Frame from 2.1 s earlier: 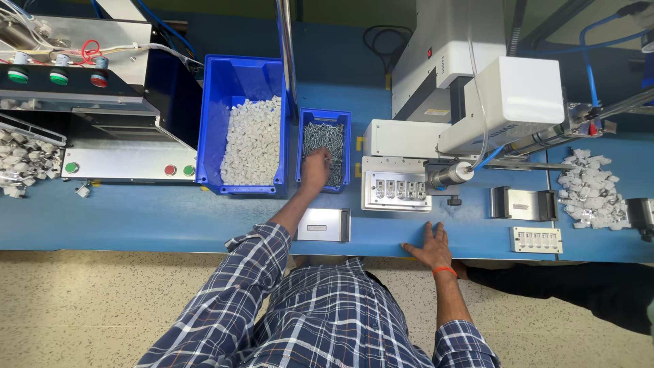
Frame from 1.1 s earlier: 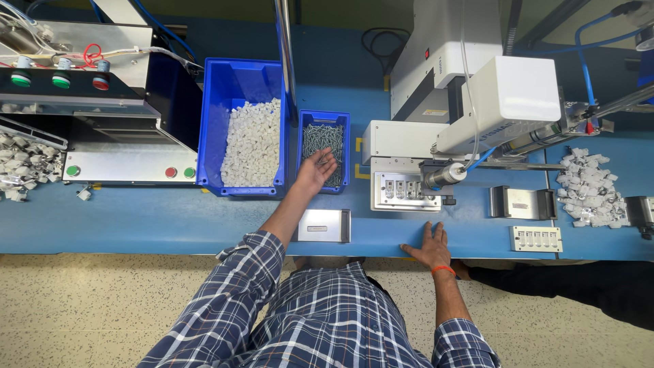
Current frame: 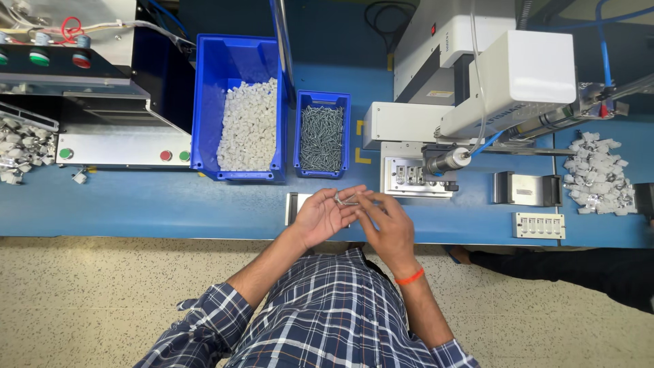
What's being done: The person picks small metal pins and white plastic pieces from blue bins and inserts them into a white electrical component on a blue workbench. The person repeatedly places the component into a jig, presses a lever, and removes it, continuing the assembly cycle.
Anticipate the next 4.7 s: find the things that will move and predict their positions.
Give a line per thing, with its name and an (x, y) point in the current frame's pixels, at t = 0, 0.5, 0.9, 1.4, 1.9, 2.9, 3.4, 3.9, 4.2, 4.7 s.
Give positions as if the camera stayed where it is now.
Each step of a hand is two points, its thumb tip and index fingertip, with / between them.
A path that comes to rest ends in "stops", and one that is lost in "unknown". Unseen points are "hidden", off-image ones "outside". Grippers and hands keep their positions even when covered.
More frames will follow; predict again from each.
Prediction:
handful of small metal pins: (344, 200) (344, 205) (335, 186) (332, 155) (333, 185) (343, 211) (380, 219) (422, 212) (420, 214) (408, 213)
left hand: (336, 187)/(364, 187) (336, 194)/(362, 192) (327, 176)/(351, 173) (320, 148)/(340, 143) (328, 173)/(343, 168) (360, 218)/(357, 218) (384, 223)/(382, 224) (427, 217)/(428, 213) (426, 215)/(428, 218) (412, 211)/(415, 214)
right hand: (358, 212)/(359, 194) (353, 213)/(355, 198) (346, 198)/(342, 191) (335, 170)/(332, 164) (347, 189)/(347, 181) (362, 219)/(359, 205) (394, 223)/(392, 217) (439, 213)/(439, 207) (437, 216)/(434, 205) (425, 213)/(423, 206)

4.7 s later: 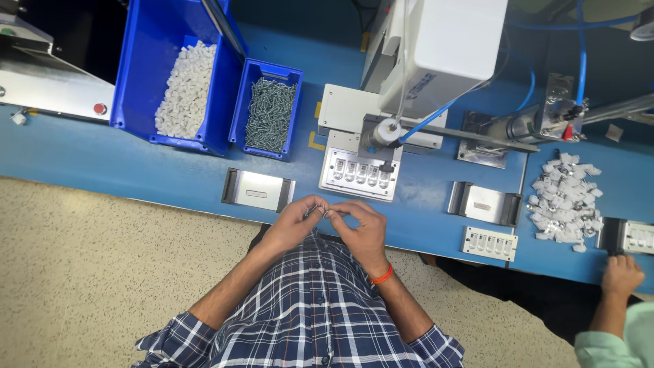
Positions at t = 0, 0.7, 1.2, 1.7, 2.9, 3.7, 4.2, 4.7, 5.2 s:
handful of small metal pins: (317, 211) (287, 200) (303, 199) (303, 198) (292, 195) stops
left hand: (324, 209)/(328, 212) (294, 189)/(301, 186) (311, 191)/(318, 189) (311, 187)/(322, 185) (295, 196)/(309, 184) (296, 193)/(307, 183) (294, 200)/(303, 186) (302, 202)/(310, 187) (294, 193)/(305, 178)
right hand: (331, 214)/(331, 206) (365, 175)/(369, 169) (319, 200)/(324, 188) (352, 175)/(356, 170) (349, 167)/(354, 165) (338, 180)/(339, 174) (344, 169)/(347, 165) (296, 201)/(294, 191) (299, 197)/(300, 192)

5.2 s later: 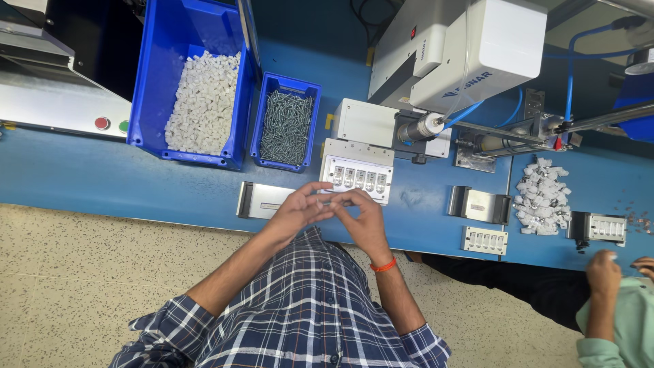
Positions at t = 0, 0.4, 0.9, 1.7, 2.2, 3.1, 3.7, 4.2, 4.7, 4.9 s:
five-slot metal jig plate: (359, 180) (359, 180) (359, 180) (359, 180) (359, 180) (359, 180) (351, 169) (281, 195) (265, 197) (261, 198)
handful of small metal pins: (321, 204) (305, 196) hidden hidden hidden hidden hidden hidden hidden hidden
left hand: (323, 202)/(331, 187) (304, 194)/(310, 184) (298, 192)/(306, 185) (307, 186)/(318, 179) (283, 188)/(291, 181) (275, 187)/(285, 181) (262, 187)/(272, 179) (193, 155)/(193, 148) (232, 143)/(222, 117) (234, 135)/(222, 119)
right hand: (331, 206)/(331, 201) (356, 177)/(360, 171) (346, 180)/(347, 166) (341, 184)/(345, 179) (341, 171)/(342, 168) (343, 169)/(343, 166) (348, 193)/(349, 148) (281, 216)/(280, 178) (264, 215)/(260, 181) (257, 216)/(259, 182)

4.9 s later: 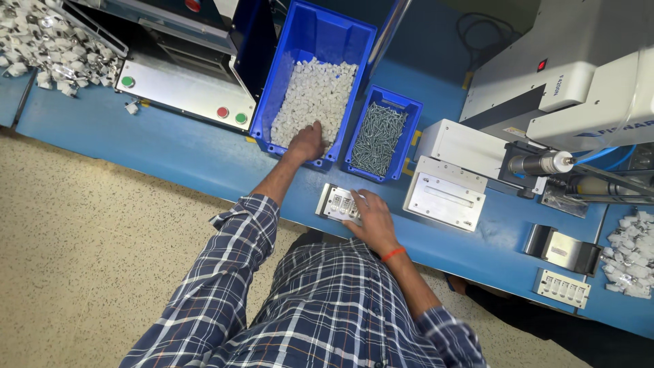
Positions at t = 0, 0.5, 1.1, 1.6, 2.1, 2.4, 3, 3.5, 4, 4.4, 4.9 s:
handful of white plastic pieces: hidden (311, 126) (331, 176) (365, 214) (356, 206) (329, 202) (328, 209) (331, 210) (336, 213) (339, 219) (331, 220)
left hand: (327, 144)/(318, 127) (310, 125)/(314, 110) (328, 173)/(331, 162) (357, 208)/(361, 196) (351, 201)/(360, 194) (334, 196)/(341, 198) (328, 210)/(337, 206) (329, 208)/(337, 208) (341, 212)/(346, 211) (344, 211)/(352, 214) (334, 214)/(336, 213)
right hand: (345, 223)/(354, 191) (377, 236)/(384, 221) (382, 234)/(385, 221) (368, 222)/(374, 213) (366, 214)/(371, 208) (377, 221)/(378, 219) (374, 217)/(375, 213) (373, 217)/(373, 214) (368, 220)/(371, 213) (369, 217)/(370, 211) (366, 214)/(368, 211)

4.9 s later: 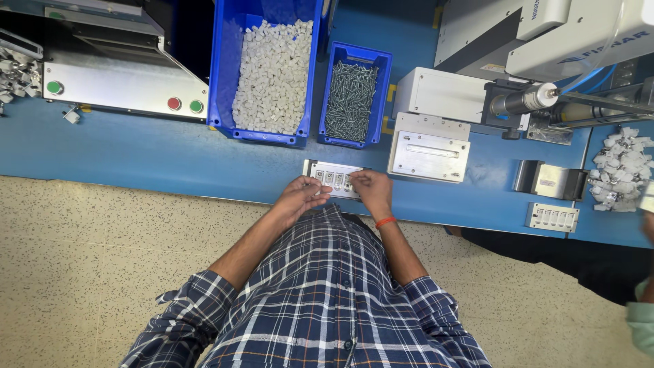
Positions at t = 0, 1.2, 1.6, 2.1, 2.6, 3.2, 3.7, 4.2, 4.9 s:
handful of white plastic pieces: (315, 191) (316, 190) (310, 190) (308, 184) (310, 184) (311, 186) (302, 187) (314, 184) (303, 181)
left hand: (317, 185)/(319, 184) (320, 191)/(327, 185) (312, 184)/(319, 185) (310, 184)/(317, 178) (318, 185)/(321, 177) (313, 184)/(319, 180) (303, 179)/(313, 179) (314, 185)/(319, 176) (304, 182)/(310, 174)
right hand: (351, 179)/(352, 175) (348, 178)/(347, 173) (340, 178)/(343, 174) (342, 177)/(344, 172) (337, 183)/(336, 171) (337, 176)/(337, 170) (334, 173)/(337, 167) (318, 193)/(315, 178) (330, 171)/(328, 166)

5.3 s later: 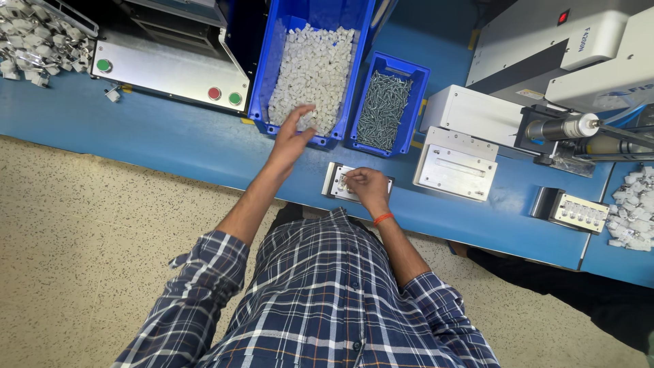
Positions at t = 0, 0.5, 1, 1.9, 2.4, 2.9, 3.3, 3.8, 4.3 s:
bunch of white electrical components: (348, 183) (348, 183) (348, 183) (382, 193) (337, 174) (288, 157) (153, 123) hidden hidden
left hand: (316, 130)/(315, 107) (307, 167)/(309, 158) (336, 188)/(341, 173) (356, 191)/(358, 180) (324, 160)/(341, 159) (286, 143)/(300, 139) (141, 119)/(145, 105) (33, 69)/(50, 71) (319, 188)/(316, 157)
right hand: (345, 179)/(346, 175) (346, 180)/(347, 176) (348, 190)/(356, 175) (381, 195)/(381, 188) (378, 193)/(381, 182) (293, 174)/(292, 144) (333, 170)/(334, 155) (336, 166)/(339, 153) (350, 192)/(351, 151)

